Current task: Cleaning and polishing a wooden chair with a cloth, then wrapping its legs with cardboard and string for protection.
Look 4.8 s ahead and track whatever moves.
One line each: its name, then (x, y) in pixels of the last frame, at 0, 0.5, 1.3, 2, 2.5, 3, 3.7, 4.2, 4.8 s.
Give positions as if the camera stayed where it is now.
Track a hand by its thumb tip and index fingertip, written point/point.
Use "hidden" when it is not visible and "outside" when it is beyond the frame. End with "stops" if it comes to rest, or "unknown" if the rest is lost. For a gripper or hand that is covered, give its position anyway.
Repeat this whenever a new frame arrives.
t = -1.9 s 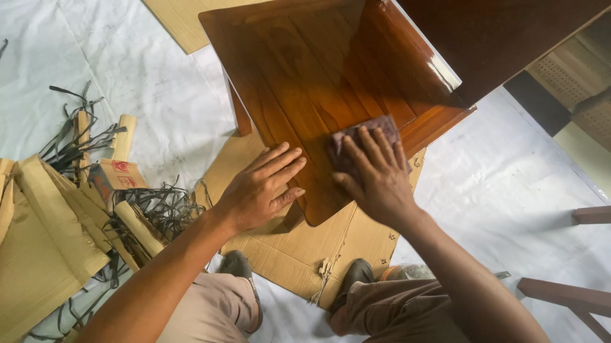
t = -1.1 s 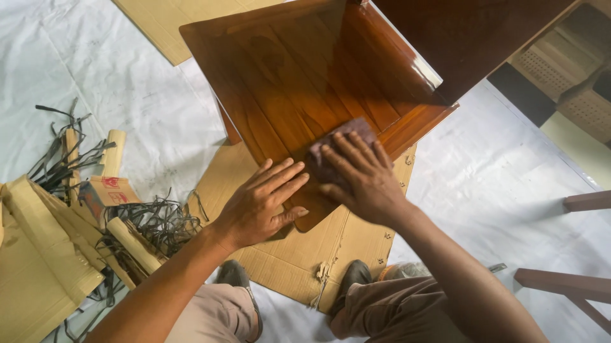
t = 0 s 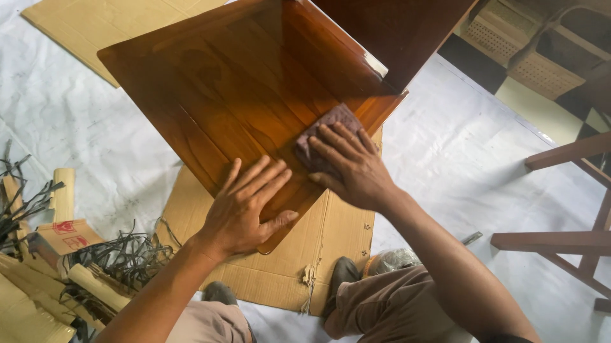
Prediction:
purple cloth: (330, 139) (349, 128) (369, 99) (321, 107) (315, 132) (264, 156) (249, 134) (250, 133) (252, 153)
left hand: (296, 214)/(291, 172) (299, 212)/(288, 167) (298, 215)/(290, 170) (298, 213)/(294, 176) (263, 202)/(261, 177) (214, 176)/(197, 145) (204, 179)/(202, 149) (198, 178)/(200, 150) (216, 179)/(212, 170)
right hand: (309, 179)/(310, 139) (319, 160)/(326, 124) (340, 119)/(353, 89) (296, 136)/(301, 97) (297, 167)/(295, 129) (255, 202)/(241, 160) (232, 172)/(224, 132) (228, 164)/(224, 126) (236, 201)/(226, 155)

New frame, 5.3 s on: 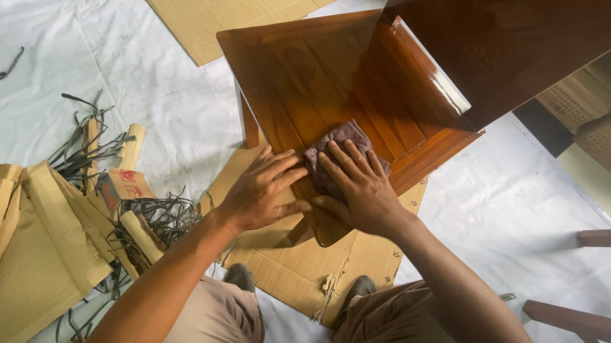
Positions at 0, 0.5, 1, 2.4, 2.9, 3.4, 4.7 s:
purple cloth: (345, 157) (361, 165) (354, 176) (396, 147) (403, 191) (420, 200) (465, 207)
glossy wooden chair with carved back: (345, 109) (345, 109) (345, 109) (388, 105) (390, 109) (390, 109) (388, 128)
left hand: (313, 205)/(307, 170) (304, 222)/(320, 179) (305, 220)/(310, 181) (415, 232)/(401, 204) (331, 132)/(330, 127) (289, 86)/(270, 59) (273, 151)/(250, 138)
right hand: (314, 202)/(320, 154) (332, 207)/(340, 158) (321, 243)/(330, 172) (376, 177)/(372, 145) (357, 238)/(378, 183) (377, 217)/(397, 186) (445, 232)/(441, 211)

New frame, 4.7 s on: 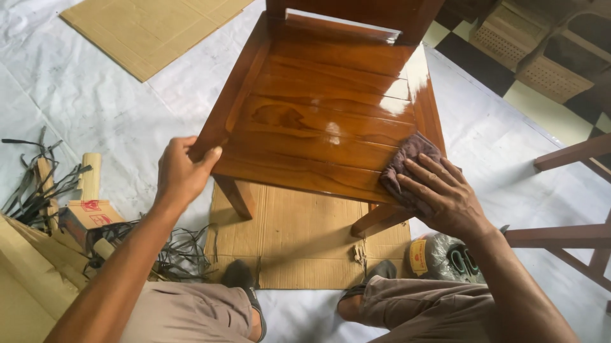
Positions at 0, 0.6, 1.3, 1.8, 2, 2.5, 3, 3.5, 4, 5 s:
purple cloth: (416, 170) (439, 173) (360, 155) (329, 150) (289, 157) (254, 164) (277, 145) (381, 149) (331, 150) (295, 136)
glossy wooden chair with carved back: (329, 107) (334, 119) (338, 133) stops
left hand: (220, 151)/(194, 143) (232, 202)/(210, 186) (246, 199)/(233, 165) (241, 187)/(231, 155) (240, 186)/(230, 155) (215, 164)/(215, 148) (259, 184)/(239, 150) (284, 211)/(275, 173) (279, 201)/(271, 174) (282, 202)/(272, 176)
right hand: (404, 198)/(395, 178) (422, 230)/(425, 179) (345, 180)/(345, 151) (307, 182)/(313, 143) (267, 201)/(269, 157) (225, 218)/(223, 169) (262, 182)/(255, 143) (366, 177)/(367, 142) (318, 192)/(316, 151) (280, 178)/(277, 137)

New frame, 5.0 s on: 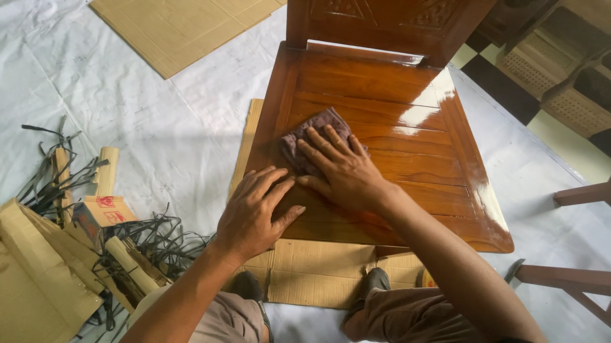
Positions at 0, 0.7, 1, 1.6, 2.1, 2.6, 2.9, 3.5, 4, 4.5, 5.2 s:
purple cloth: (319, 141) (318, 107) (392, 125) (326, 94) (367, 90) (315, 80) (387, 79) (416, 117) (430, 157) (417, 164) (412, 149)
left hand: (304, 206)/(294, 180) (303, 206)/(296, 184) (302, 203)/(294, 177) (312, 206)/(303, 172) (312, 206)/(299, 172) (313, 207)/(303, 172) (310, 205)/(301, 170) (311, 205)/(300, 171) (314, 197)/(304, 165) (319, 192)/(316, 166) (323, 179)/(321, 159)
right hand: (302, 182)/(300, 141) (296, 136)/(301, 105) (359, 143)/(381, 116) (301, 118)/(309, 90) (328, 102)/(354, 81) (284, 96)/(294, 73) (361, 90)/(376, 72) (384, 131)/(404, 109) (406, 188)/(413, 152) (398, 190)/(401, 153) (395, 169)/(397, 141)

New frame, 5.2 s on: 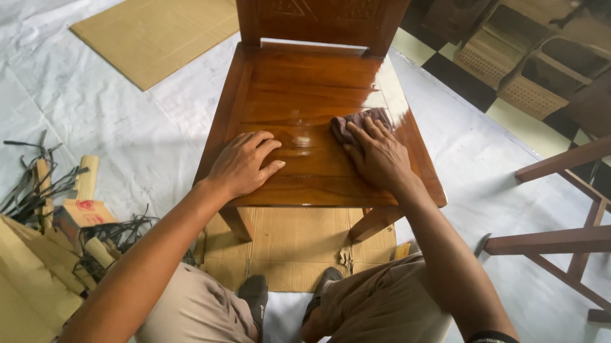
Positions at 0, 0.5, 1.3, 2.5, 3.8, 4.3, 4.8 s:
purple cloth: (362, 129) (382, 98) (379, 27) (302, 56) (314, 35) (350, 32) (411, 5)
left hand: (281, 163)/(280, 145) (316, 118)/(317, 104) (325, 111)/(323, 96) (306, 110)/(297, 99) (305, 117)/(294, 90) (304, 106)/(288, 72) (305, 117)/(289, 78)
right hand: (348, 149)/(349, 123) (372, 101)/(376, 95) (364, 51)/(359, 33) (309, 78)/(284, 62) (305, 66)/(298, 36) (334, 59)/(336, 30) (382, 33)/outside

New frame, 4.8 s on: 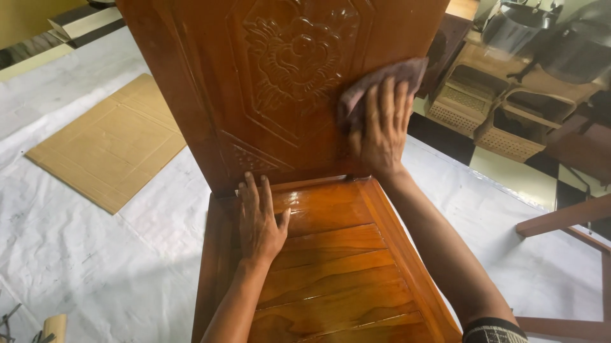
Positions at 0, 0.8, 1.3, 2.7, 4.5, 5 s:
purple cloth: (382, 92) (365, 41) (300, 23) (197, 73) hidden outside
right hand: (356, 120)/(371, 87) (330, 77)/(354, 36) (267, 71)/(281, 15) (204, 122)/(167, 89) unknown

